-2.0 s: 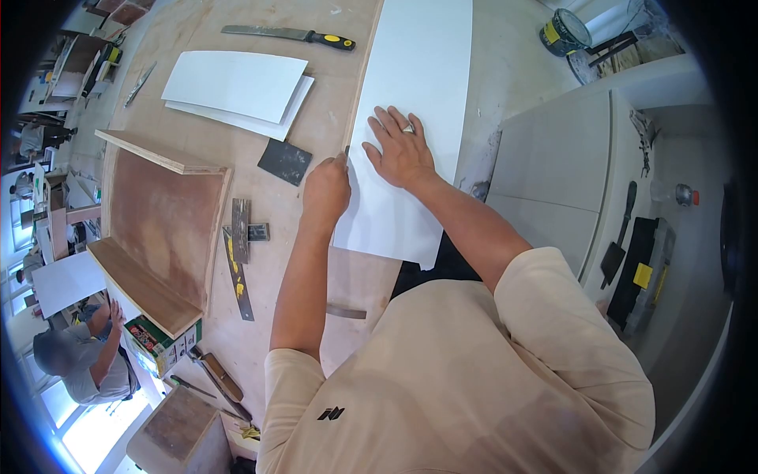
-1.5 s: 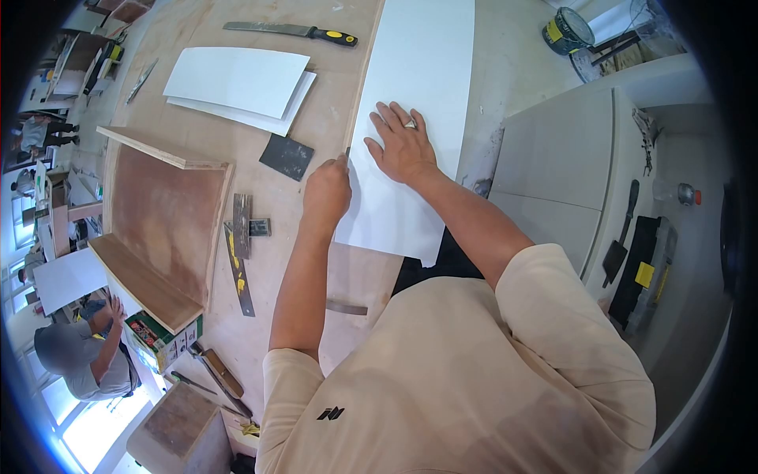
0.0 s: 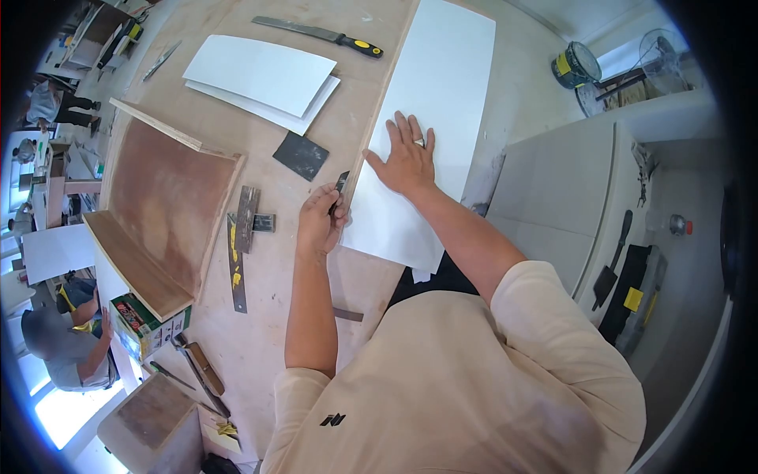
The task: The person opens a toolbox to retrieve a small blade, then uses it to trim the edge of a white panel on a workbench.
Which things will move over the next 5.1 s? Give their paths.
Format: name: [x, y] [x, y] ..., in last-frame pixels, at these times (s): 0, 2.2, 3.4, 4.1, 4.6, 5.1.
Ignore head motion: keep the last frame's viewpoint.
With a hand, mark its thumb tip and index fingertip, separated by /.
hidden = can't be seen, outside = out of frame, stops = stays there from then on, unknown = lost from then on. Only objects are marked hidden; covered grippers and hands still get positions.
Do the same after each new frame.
small dark blade: [340, 185] [363, 161] [362, 161] [363, 163] [362, 166] [360, 170]
left hand: [335, 190]/[338, 187] [356, 183]/[356, 159] [355, 184]/[355, 160] [356, 182]/[357, 161] [354, 188]/[355, 165] [353, 192]/[354, 169]

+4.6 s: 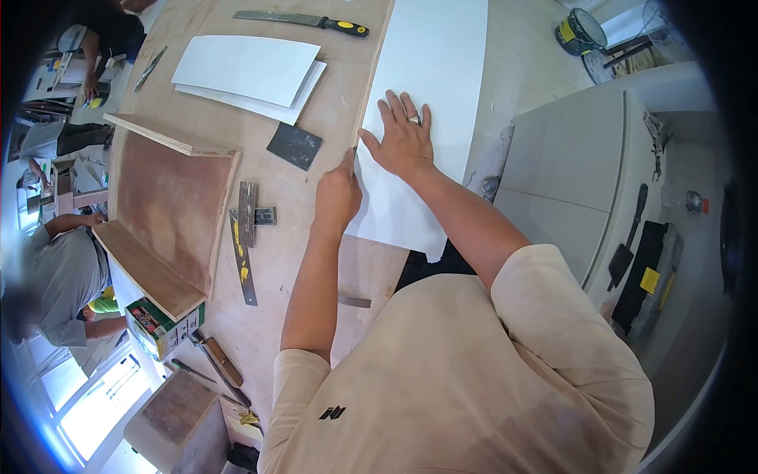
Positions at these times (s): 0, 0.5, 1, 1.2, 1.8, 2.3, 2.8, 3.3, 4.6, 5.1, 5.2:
small dark blade: [355, 150] [354, 154] [354, 159] [353, 161] [353, 164] [350, 171] [350, 176] [348, 181] [309, 256] [312, 263] [315, 263]
left hand: [349, 174]/[349, 151] [349, 178]/[348, 155] [347, 182]/[347, 160] [347, 184]/[347, 161] [345, 189]/[346, 167] [344, 195]/[344, 173] [342, 200]/[344, 177] [342, 205]/[342, 182] [310, 266]/[311, 256] [312, 274]/[316, 272] [314, 272]/[319, 271]

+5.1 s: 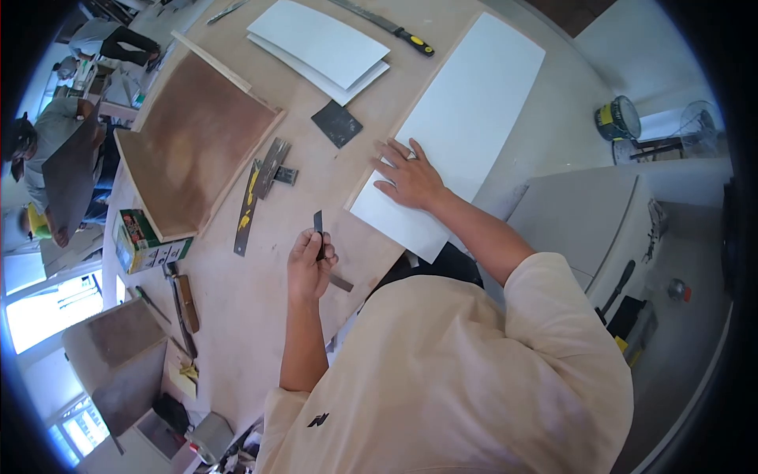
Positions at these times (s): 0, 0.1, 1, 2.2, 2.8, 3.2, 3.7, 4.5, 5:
small dark blade: [319, 225] [321, 226] [344, 211] [346, 211] [348, 210] [349, 210] [349, 208] [355, 196] [359, 194]
left hand: [314, 234]/[319, 234] [317, 234]/[322, 234] [340, 221]/[340, 212] [340, 225]/[344, 210] [340, 226]/[346, 211] [341, 226]/[348, 210] [340, 220]/[346, 210] [346, 210]/[352, 194] [348, 207]/[356, 192]
right hand: [379, 182]/[374, 161] [378, 188]/[374, 166] [379, 199]/[382, 174] unknown

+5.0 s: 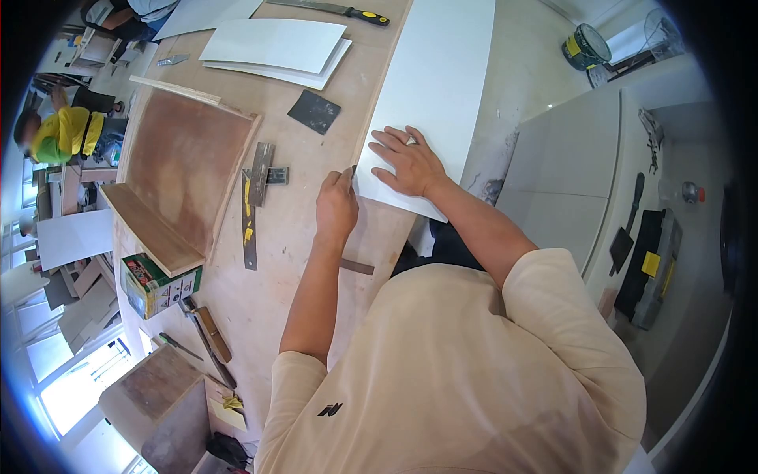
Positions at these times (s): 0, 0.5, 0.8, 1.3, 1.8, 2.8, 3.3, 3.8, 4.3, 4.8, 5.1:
small dark blade: [354, 171] [354, 171] [354, 170] [354, 172] [354, 174] [352, 179] [351, 183] [350, 189] [349, 192] [336, 202] [352, 142]
left hand: [347, 187]/[350, 170] [346, 187]/[351, 170] [345, 187]/[350, 171] [345, 186]/[352, 175] [344, 187]/[351, 178] [343, 193]/[350, 184] [341, 199]/[348, 188] [342, 202]/[348, 195] [340, 207]/[347, 198] [329, 218]/[332, 202] [347, 156]/[349, 141]

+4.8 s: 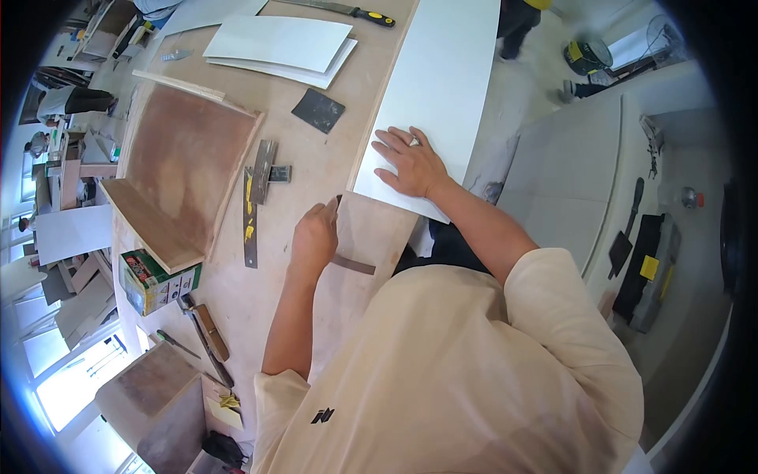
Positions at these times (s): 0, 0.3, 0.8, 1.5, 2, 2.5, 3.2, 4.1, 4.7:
small dark blade: [339, 200] [357, 141] [370, 127] [371, 128] [375, 119] [374, 120] [372, 128] [369, 136] [367, 143]
left hand: [332, 217]/[336, 200] [351, 155]/[353, 140] [362, 139]/[367, 127] [362, 140]/[366, 129] [367, 129]/[370, 119] [366, 129]/[372, 123] [365, 137]/[369, 131] [363, 143]/[367, 142] [360, 152]/[364, 148]
right hand: [381, 170]/[378, 144] [398, 133]/[402, 108] unknown

